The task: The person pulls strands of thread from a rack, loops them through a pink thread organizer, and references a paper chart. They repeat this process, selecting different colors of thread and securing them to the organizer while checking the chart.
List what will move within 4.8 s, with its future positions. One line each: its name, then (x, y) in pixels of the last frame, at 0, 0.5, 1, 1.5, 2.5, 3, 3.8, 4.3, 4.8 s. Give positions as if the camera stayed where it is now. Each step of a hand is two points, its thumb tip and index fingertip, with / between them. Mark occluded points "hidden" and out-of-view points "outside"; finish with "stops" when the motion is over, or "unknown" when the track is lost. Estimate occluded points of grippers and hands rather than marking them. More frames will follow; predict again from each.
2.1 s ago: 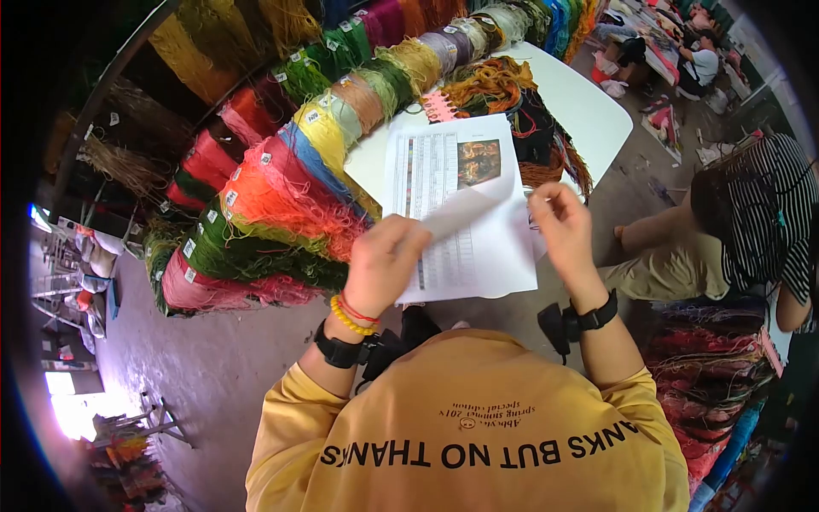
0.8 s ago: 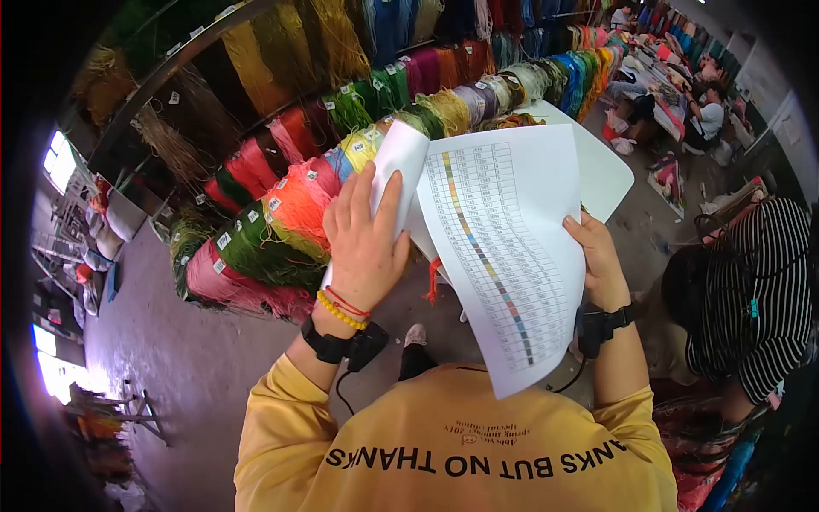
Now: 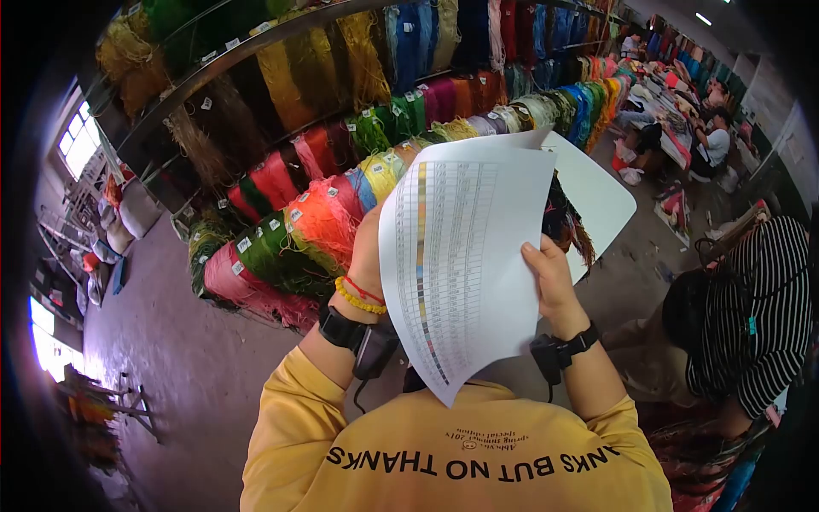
paper color chart sheets: (467, 262) (453, 250) (434, 258) (409, 270) (447, 225) (443, 239) (402, 235) (408, 227) (471, 225)
pink thread organizer with threads: (563, 218) (563, 218) (563, 218) (563, 218) (563, 218) (563, 218) (469, 198) (475, 210) (584, 164)
left hand: (411, 213)/(421, 195) (398, 233)/(430, 226) (332, 231)/(344, 216) (322, 247)/(334, 239) (391, 185)/(393, 180) (394, 181)/(405, 191) (367, 248)/(369, 248) (375, 238)/(381, 237) (431, 235)/(433, 233)
right hand: (523, 245)/(513, 236) (507, 238)/(492, 222) (478, 252)/(482, 245) (443, 287)/(440, 281) (490, 230)/(487, 230) (490, 225)/(487, 227) (494, 240)/(515, 230) (490, 233)/(503, 231) (603, 187)/(596, 184)

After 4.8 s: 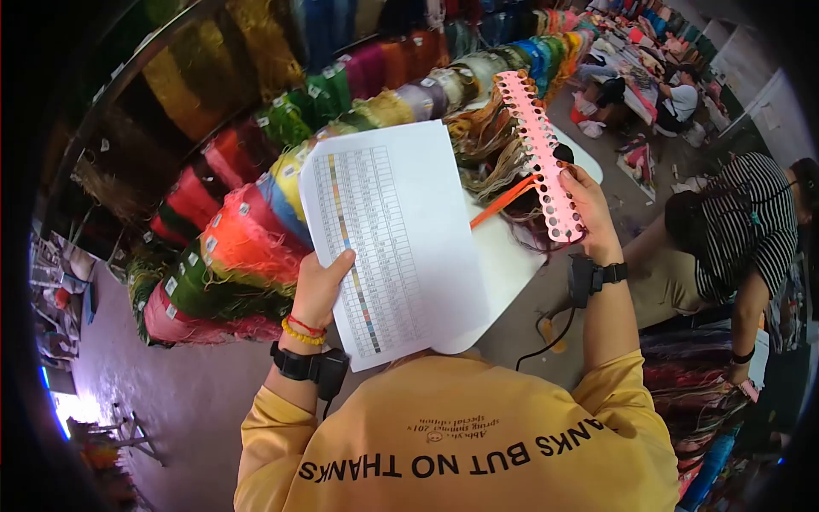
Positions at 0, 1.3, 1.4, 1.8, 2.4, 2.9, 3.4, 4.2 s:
paper color chart sheets: (394, 241) (408, 261) (412, 262) (386, 236) stops
pink thread organizer with threads: (540, 156) (463, 222) (466, 216) (462, 209) (449, 201) (468, 216) (466, 220) (466, 227)
left hand: (350, 254)/(355, 245) (373, 257)/(349, 248) (368, 262)/(343, 251) (479, 267)/(478, 277) (462, 247)/(460, 254) (462, 253)/(461, 253) (462, 299)/(457, 278) (457, 301)/(453, 281)
right hand: (564, 172)/(556, 166) (485, 233)/(485, 229) (487, 231)/(485, 226) (486, 232)/(481, 225) (472, 226)/(473, 224) (492, 241)/(499, 235) stops

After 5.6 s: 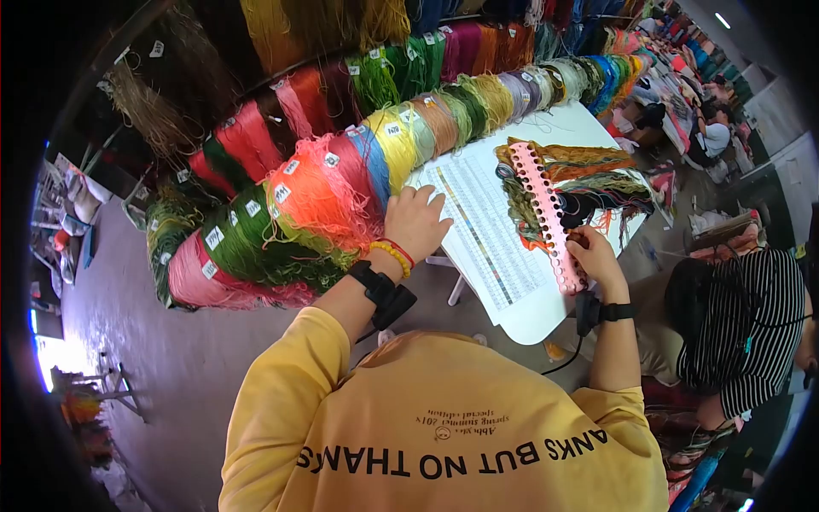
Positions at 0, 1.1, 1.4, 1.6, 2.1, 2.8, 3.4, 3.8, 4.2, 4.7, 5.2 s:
pink thread organizer with threads: (546, 215) (625, 166) stops
yellow thread strands: hidden hidden hidden hidden hidden hidden hidden hidden outside outside (321, 17)
left hand: (446, 221)/(442, 198) (267, 149)/(276, 147) (262, 137)/(271, 134) (258, 140)/(268, 139) (255, 139)/(266, 138) (262, 148)/(271, 144) (269, 120)/(278, 105) outside outside outside outside

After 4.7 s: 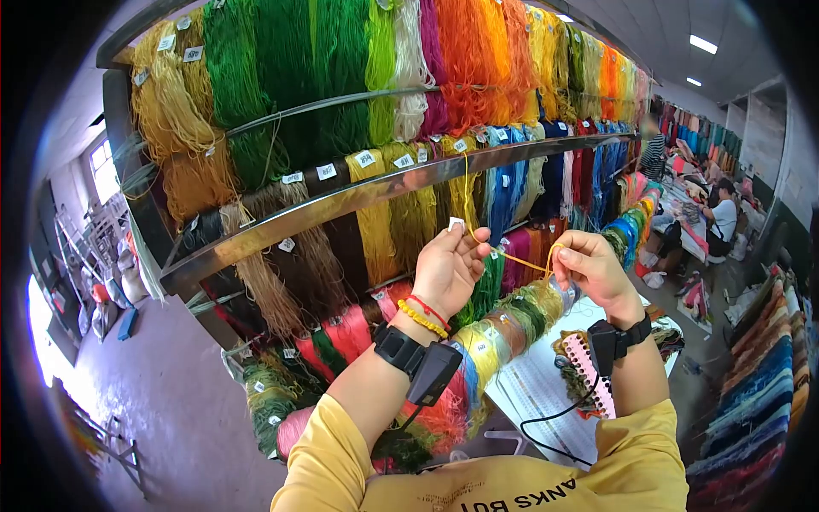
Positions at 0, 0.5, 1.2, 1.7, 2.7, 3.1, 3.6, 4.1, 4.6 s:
yellow thread strands: (522, 261) (462, 293) (417, 265) (414, 274) (416, 249) stops
small white number tag: (457, 225) (439, 259) (445, 204) (473, 34) (473, 12) stops
left hand: (456, 223)/(465, 228) (436, 260)/(442, 261) (416, 290)/(424, 285) (400, 333)/(406, 336) stops
right hand: (562, 249)/(557, 260) (554, 249)/(559, 241) (459, 210)/(465, 209) (479, 33)/(475, 37) (471, 10)/(475, 20) (472, 9)/(480, 16) (488, 4)/(489, 9) stops

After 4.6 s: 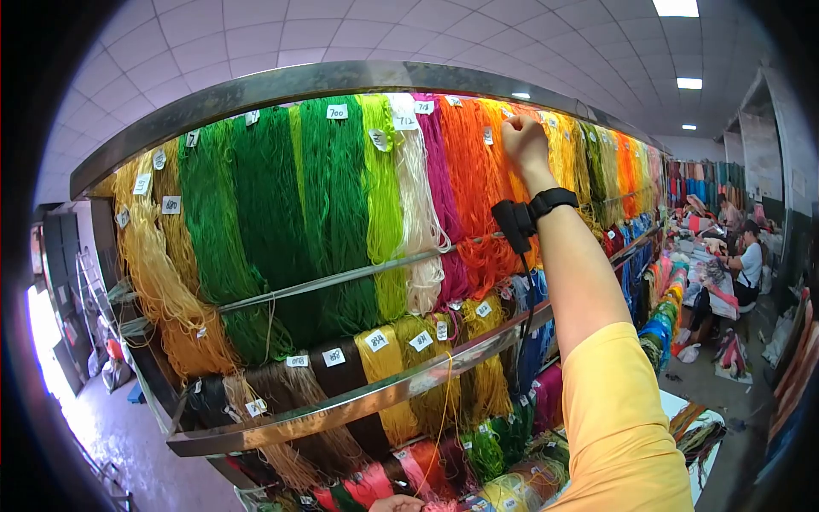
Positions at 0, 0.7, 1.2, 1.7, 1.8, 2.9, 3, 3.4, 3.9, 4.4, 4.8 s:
yellow thread strands: (445, 416) (419, 436) outside hidden hidden hidden hidden hidden hidden hidden hidden
yellow thread strand: (509, 120) (556, 191) (606, 482) hidden hidden hidden hidden hidden hidden hidden hidden
left hand: (419, 505)/(423, 502) (409, 503)/(409, 502) outside unknown
right hand: (505, 122)/(507, 127) (565, 193)/(561, 203) outside unknown

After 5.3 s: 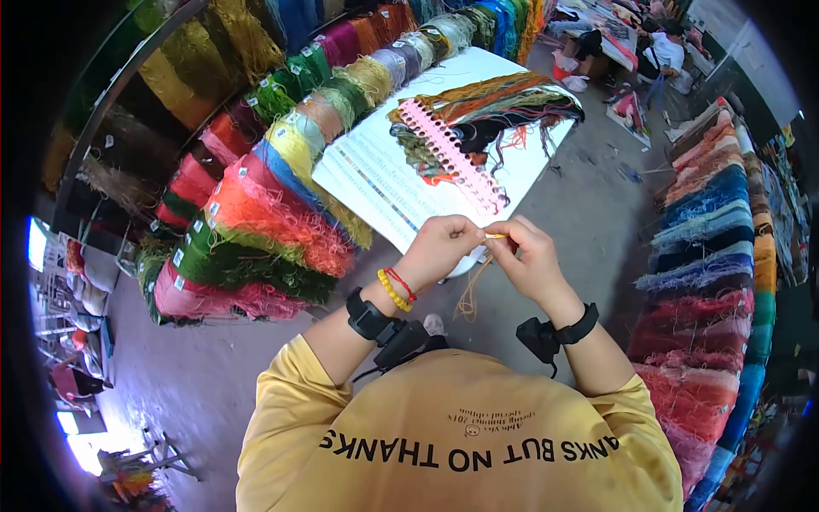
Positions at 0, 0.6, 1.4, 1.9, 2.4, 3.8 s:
pink thread organizer with threads: (450, 156) (450, 156) (448, 152) (442, 143) (442, 148) (427, 158)
yellow thread strands: (489, 239) (477, 181) (471, 183) (471, 180) (389, 210) (403, 225)
left hand: (480, 234)/(481, 241) (462, 186)/(467, 190) (458, 184)/(460, 187) (456, 166)/(473, 166) (300, 215)/(302, 232) (487, 178)/(476, 154)
right hand: (492, 240)/(493, 232) (477, 176)/(477, 179) (477, 180)/(477, 174) (473, 181)/(475, 174) (470, 195)/(465, 166) outside

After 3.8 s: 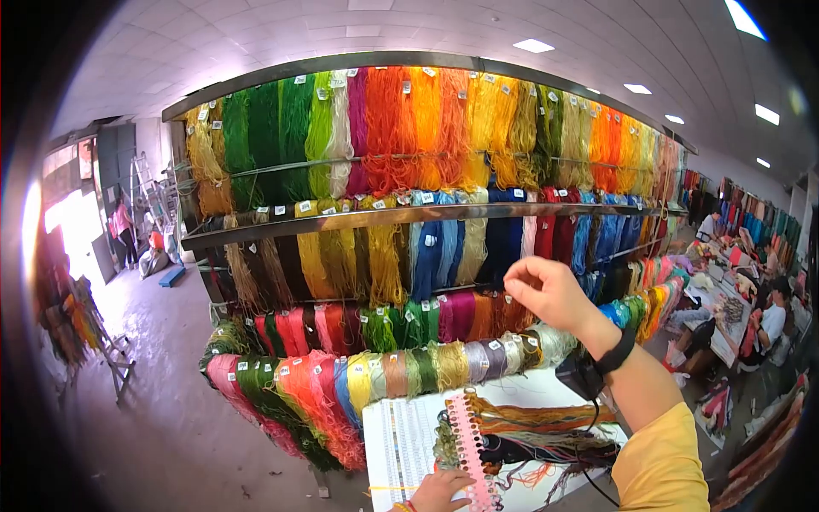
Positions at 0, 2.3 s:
left hand: (468, 501)/(473, 481) (479, 470)/(473, 468)
right hand: (511, 285)/(512, 282) (472, 102)/(469, 105)

